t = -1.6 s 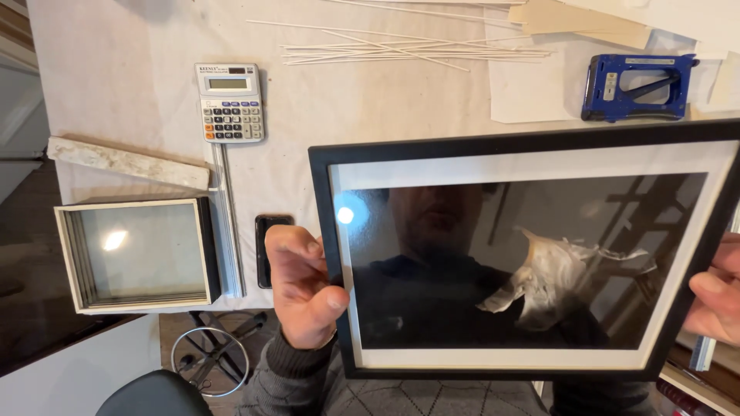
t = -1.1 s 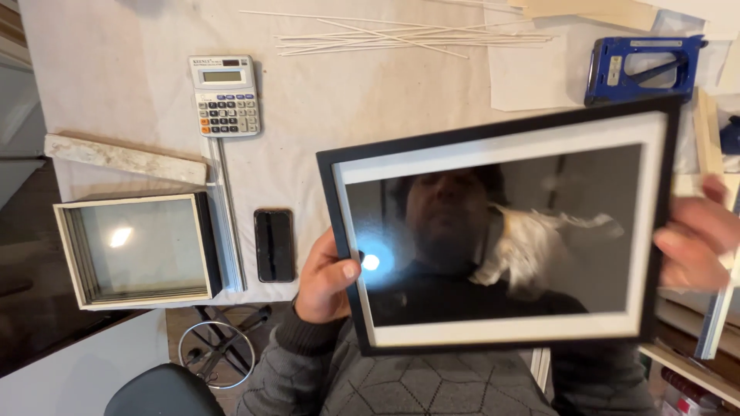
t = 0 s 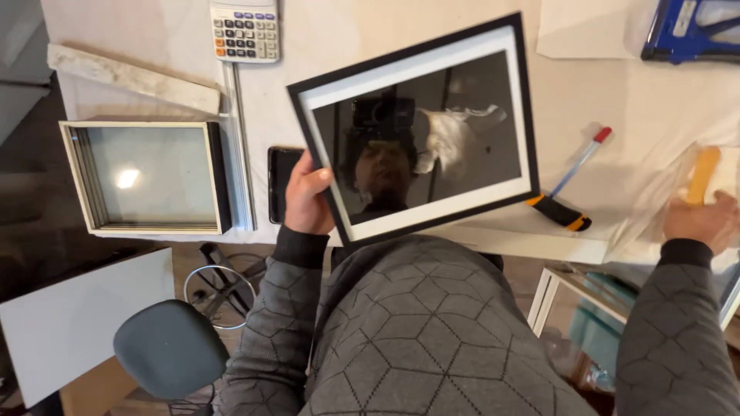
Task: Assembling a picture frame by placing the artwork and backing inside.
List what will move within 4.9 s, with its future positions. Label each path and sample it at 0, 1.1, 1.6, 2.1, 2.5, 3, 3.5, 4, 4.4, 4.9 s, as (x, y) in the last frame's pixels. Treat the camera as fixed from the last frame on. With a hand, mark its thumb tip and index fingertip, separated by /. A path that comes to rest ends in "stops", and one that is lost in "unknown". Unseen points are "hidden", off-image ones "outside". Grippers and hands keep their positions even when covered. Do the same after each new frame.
black picture frame with artwork and brown backing: (416, 136) (442, 148) (441, 141) (432, 147) (441, 159) (440, 162) (450, 170) stops
flat brush with yellow handle: (701, 183) (487, 221) (602, 150) (694, 124) (655, 186) (654, 169) (721, 57) (703, 164) (594, 196) (644, 235)
left hand: (323, 172)/(332, 145) (353, 178)/(366, 133) (348, 179)/(359, 149) (341, 179)/(355, 149) (342, 182)/(358, 152) (345, 182)/(362, 153) (351, 186)/(370, 156) (353, 184)/(373, 158) stops
right hand: (675, 207)/(706, 202) (463, 240)/(450, 239) (539, 157)/(528, 151) outside/(730, 119) (660, 175)/(662, 177) (678, 160)/(684, 154) (729, 121)/(722, 112) outside/(728, 174) (655, 187)/(641, 177) (604, 181)/(602, 155)

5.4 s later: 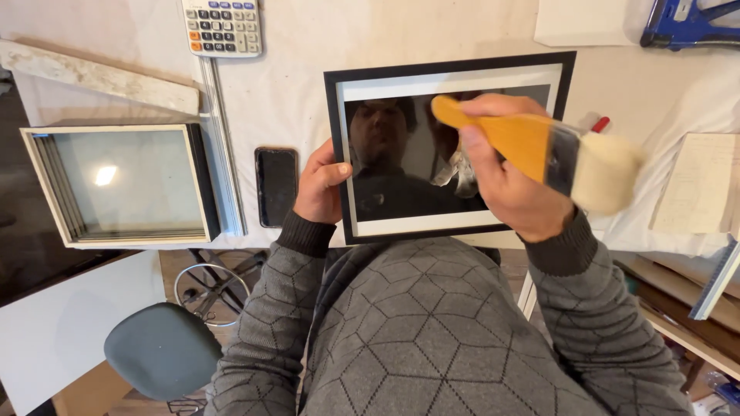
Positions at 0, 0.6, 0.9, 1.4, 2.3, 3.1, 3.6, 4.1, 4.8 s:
black picture frame with artwork and brown backing: (446, 151) (446, 150) (449, 151) (447, 150) (444, 155) (430, 174) (428, 180) (430, 176) (442, 168)
flat brush with yellow handle: (532, 144) (640, 171) (726, 97) (547, 209) (687, 49) (595, 70) stops
left hand: (344, 168)/(362, 138) (342, 166)/(360, 135) (339, 170)/(358, 141) (344, 168)/(360, 139) (339, 171)/(357, 145) (338, 166)/(359, 155) (336, 166)/(352, 173) (339, 160)/(348, 168) (321, 177)/(338, 172)
right hand: (484, 129)/(490, 110) (590, 135)/(579, 120) (726, 111)/(691, 129) (532, 258)/(537, 220) (662, 65)/(661, 45) (517, 164)/(504, 156) (503, 196)/(501, 181) (501, 219)/(497, 179) (556, 175)/(545, 151)

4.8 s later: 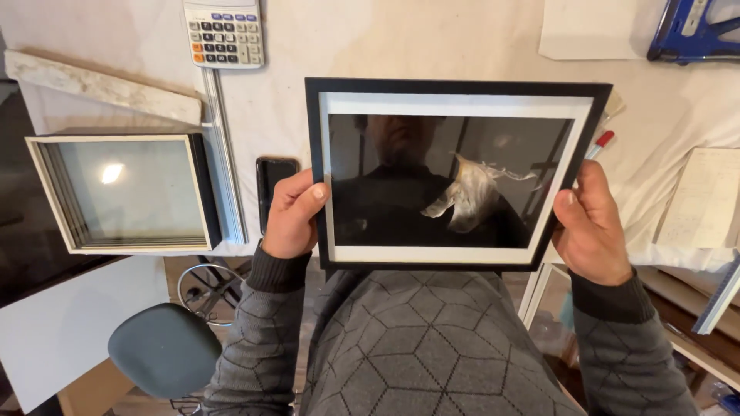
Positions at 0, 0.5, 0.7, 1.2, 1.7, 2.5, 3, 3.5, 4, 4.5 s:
black picture frame with artwork and brown backing: (445, 178) (448, 163) (436, 152) (445, 123) (449, 135) (426, 136) (426, 120) stops
black and orange utility knife: (575, 203) (575, 203) (575, 203) (575, 203) (575, 203) (575, 203) (575, 203) (575, 203) (543, 171) (396, 104)
left hand: (322, 185)/(341, 180) (344, 168)/(359, 150) (343, 157)/(351, 145) (338, 126)/(349, 120) (340, 134)/(352, 136) (353, 144)/(342, 116) (356, 128)/(353, 100) (353, 127)/(345, 103) stops
right hand: (563, 187)/(552, 161) (557, 160)/(542, 144) (543, 145)/(527, 138) (558, 109)/(540, 112) (563, 123)/(551, 131) (502, 151)/(521, 123) (494, 142)/(509, 113) (521, 150)/(533, 128) (549, 186)/(559, 164) (435, 99)/(432, 96)

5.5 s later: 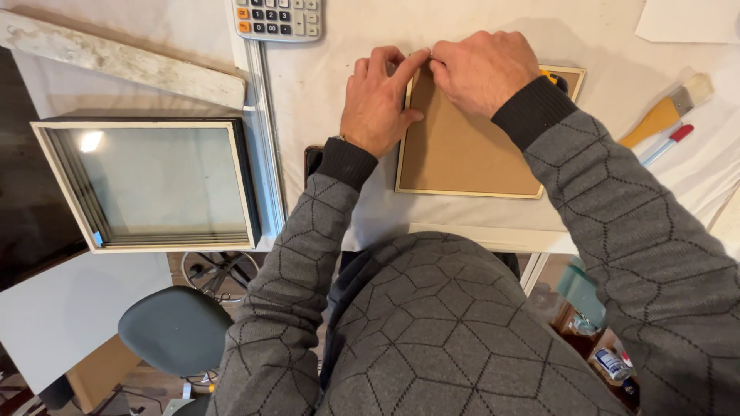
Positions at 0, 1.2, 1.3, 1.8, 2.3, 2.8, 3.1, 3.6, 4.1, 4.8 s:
black and orange utility knife: (538, 79) (417, 130) (420, 148) (410, 179) (411, 190) (405, 239) (415, 238) (404, 234) (365, 219) (364, 223)
left hand: (414, 119)/(423, 48) (411, 114)/(423, 64) (411, 117)/(420, 52) (412, 113)/(412, 41) (405, 111)/(412, 64) (392, 114)/(377, 104) (400, 113)/(373, 92) (401, 111)/(378, 91) (402, 108)/(380, 88) (405, 100)/(383, 81)
right hand: (436, 65)/(449, 64) (425, 82)/(438, 96) (422, 83)/(438, 99) (419, 88)/(427, 115) (419, 97)/(429, 122) (423, 171)/(432, 167) (399, 162)/(417, 165) (397, 161)/(413, 161) (398, 162)/(413, 164) (394, 158)/(408, 167)

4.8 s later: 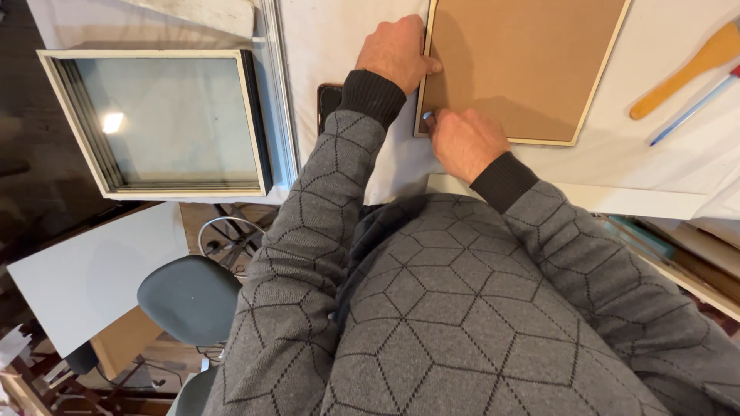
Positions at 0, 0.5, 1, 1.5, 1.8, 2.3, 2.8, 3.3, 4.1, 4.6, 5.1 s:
black picture frame with artwork and brown backing: (518, 62) (518, 62) (518, 62) (518, 62) (540, 46) (516, 80) (526, 28) (551, 37) (570, 45) (552, 54) (552, 54)
black and orange utility knife: (445, 128) (444, 129) (443, 128) (446, 135) (491, 154) (533, 217) (595, 86) outside (599, 124) (555, 83) (571, 5)
left hand: (437, 64)/(414, 48) (440, 62)/(418, 46) (438, 60)/(417, 44) (442, 58)/(418, 43) (442, 62)/(415, 45) (517, 40)/(504, 7) (455, 68)/(434, 54) (539, 135)/(527, 128) (490, 98)/(477, 98) (469, 79)/(445, 79) (477, 112)/(479, 70)
right hand: (431, 123)/(444, 133) (431, 124)/(444, 136) (430, 124)/(442, 137) (435, 129)/(449, 140) (474, 155)/(493, 156) (511, 178)/(516, 176) (567, 33)/(581, 30) outside (569, 57)/(571, 66) (533, 69)/(535, 89) outside

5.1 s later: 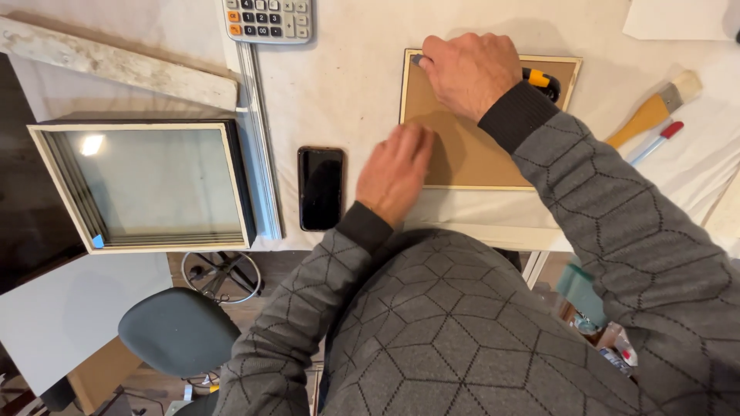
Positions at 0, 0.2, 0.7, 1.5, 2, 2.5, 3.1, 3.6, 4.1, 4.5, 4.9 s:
black and orange utility knife: (509, 76) (506, 75) (507, 76) (436, 69) (435, 85) (444, 100) (481, 174) (478, 166) (472, 169) (478, 170) (483, 179)
left hand: (421, 165)/(424, 127) (431, 181)/(439, 150) (432, 184)/(438, 151) (431, 182)/(438, 150) (429, 184)/(437, 151) (426, 182)/(438, 149) (425, 103)/(397, 74) (421, 103)/(398, 69) (419, 102)/(396, 66) (425, 101)/(404, 65) (438, 97)/(419, 59)
right hand: (424, 62)/(438, 60) (423, 61)/(438, 57) (423, 58)/(438, 55) (421, 62)/(435, 66) (419, 72)/(435, 84) (434, 94)/(447, 108) (418, 153)/(432, 152) (419, 152)/(428, 150) (418, 153)/(427, 149) (421, 152)/(433, 151) (427, 155)/(442, 156)

